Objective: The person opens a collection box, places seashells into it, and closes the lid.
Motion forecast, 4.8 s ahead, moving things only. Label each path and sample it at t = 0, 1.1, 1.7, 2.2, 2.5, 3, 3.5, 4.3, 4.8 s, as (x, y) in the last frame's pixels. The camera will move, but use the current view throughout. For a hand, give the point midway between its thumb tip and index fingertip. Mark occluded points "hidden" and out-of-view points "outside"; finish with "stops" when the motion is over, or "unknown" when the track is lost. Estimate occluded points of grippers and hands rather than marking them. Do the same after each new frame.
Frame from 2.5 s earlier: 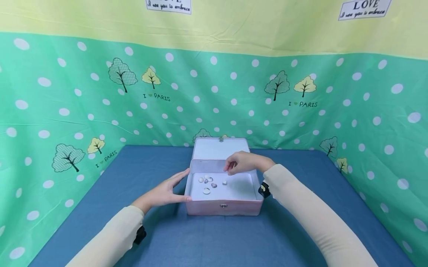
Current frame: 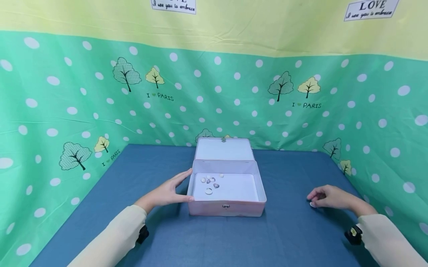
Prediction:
small white seashell: (312, 204) (311, 202) (307, 197) (297, 183) (288, 178) (268, 172) (248, 168) (232, 170) (239, 192)
right hand: (309, 204) (310, 206) (304, 200) (293, 186) (284, 181) (264, 175) (243, 172) (228, 174) (227, 175)

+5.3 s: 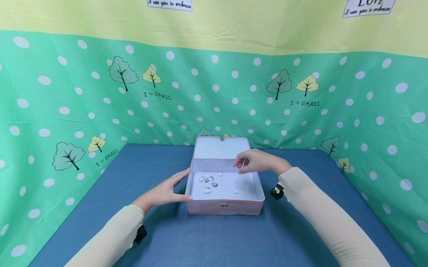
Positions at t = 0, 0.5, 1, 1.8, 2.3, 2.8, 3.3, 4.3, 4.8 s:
small purple-gray seashell: (312, 193) (312, 193) (312, 193) (312, 193) (313, 193) (312, 193) (311, 192) (287, 169) (260, 164)
right hand: (234, 172) (257, 171) (289, 175) (310, 192) (310, 196) (311, 196) (310, 196) (284, 172) (257, 167)

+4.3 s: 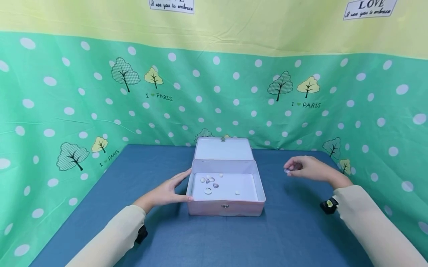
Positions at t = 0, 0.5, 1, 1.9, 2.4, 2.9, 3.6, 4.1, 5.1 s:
small purple-gray seashell: (287, 171) (261, 166) (240, 165) (228, 170) (217, 194) stops
right hand: (284, 173) (257, 168) (237, 167) (225, 175) (228, 172) (237, 166) (252, 157) (253, 159) (250, 156)

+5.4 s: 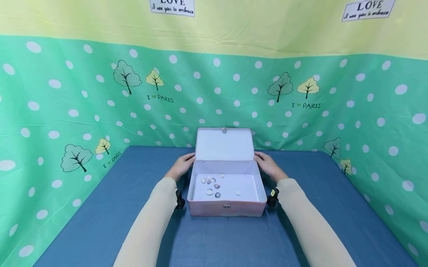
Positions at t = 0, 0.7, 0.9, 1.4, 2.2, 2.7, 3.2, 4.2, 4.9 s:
left hand: (191, 155) (190, 153) (190, 154) (190, 151) (188, 137) (186, 138) (186, 141) (186, 161) (186, 162)
right hand: (251, 154) (253, 152) (253, 152) (253, 154) (254, 156) (254, 158) (256, 165) (222, 176) (222, 188)

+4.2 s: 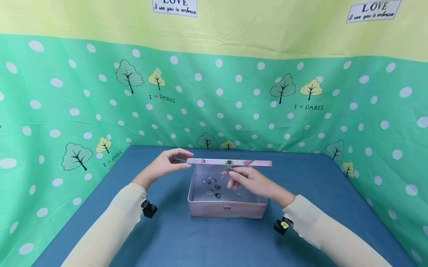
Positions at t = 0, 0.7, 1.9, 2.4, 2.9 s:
left hand: (187, 162) (187, 162) (188, 178) (189, 181) unknown
right hand: (223, 177) (223, 190) (222, 216) (220, 221) (220, 219)

